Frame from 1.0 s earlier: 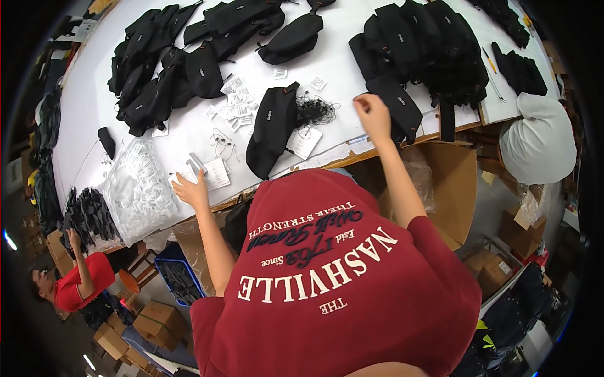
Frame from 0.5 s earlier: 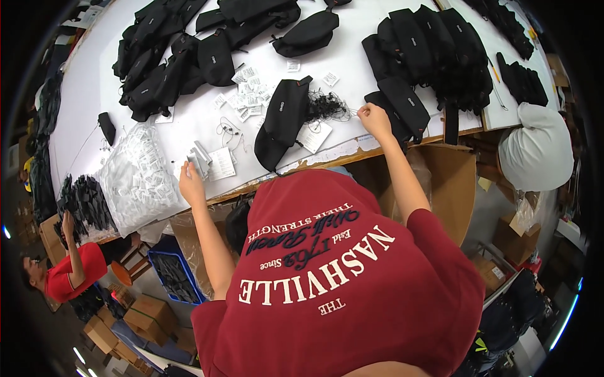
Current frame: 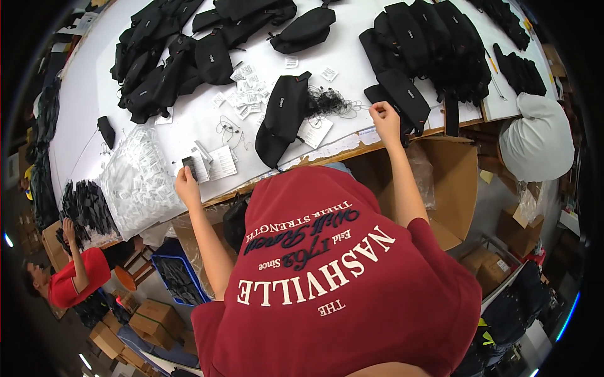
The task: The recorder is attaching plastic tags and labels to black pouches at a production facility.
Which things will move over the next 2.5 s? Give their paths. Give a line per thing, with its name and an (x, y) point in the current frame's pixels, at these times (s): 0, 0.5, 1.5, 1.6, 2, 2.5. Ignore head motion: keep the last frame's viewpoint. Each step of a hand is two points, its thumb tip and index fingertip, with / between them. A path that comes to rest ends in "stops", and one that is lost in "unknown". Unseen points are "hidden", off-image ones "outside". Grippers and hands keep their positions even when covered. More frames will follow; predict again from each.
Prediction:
black rectangular hang tag: (189, 167) (190, 168) (193, 141) (198, 138) (237, 124) (263, 127)
thin black tag string fastener: (364, 107) (368, 118) (344, 78) (340, 77) (304, 50) (274, 100)
left hand: (188, 165)/(187, 167) (195, 166)/(186, 163) (187, 143)/(179, 136) (193, 139)/(185, 131) (234, 122)/(227, 110) (259, 129)/(252, 111)
right hand: (370, 110)/(373, 108) (373, 120)/(377, 114) (356, 66)/(356, 68) (349, 62)/(348, 61) (307, 44)/(308, 34) (281, 100)/(279, 84)

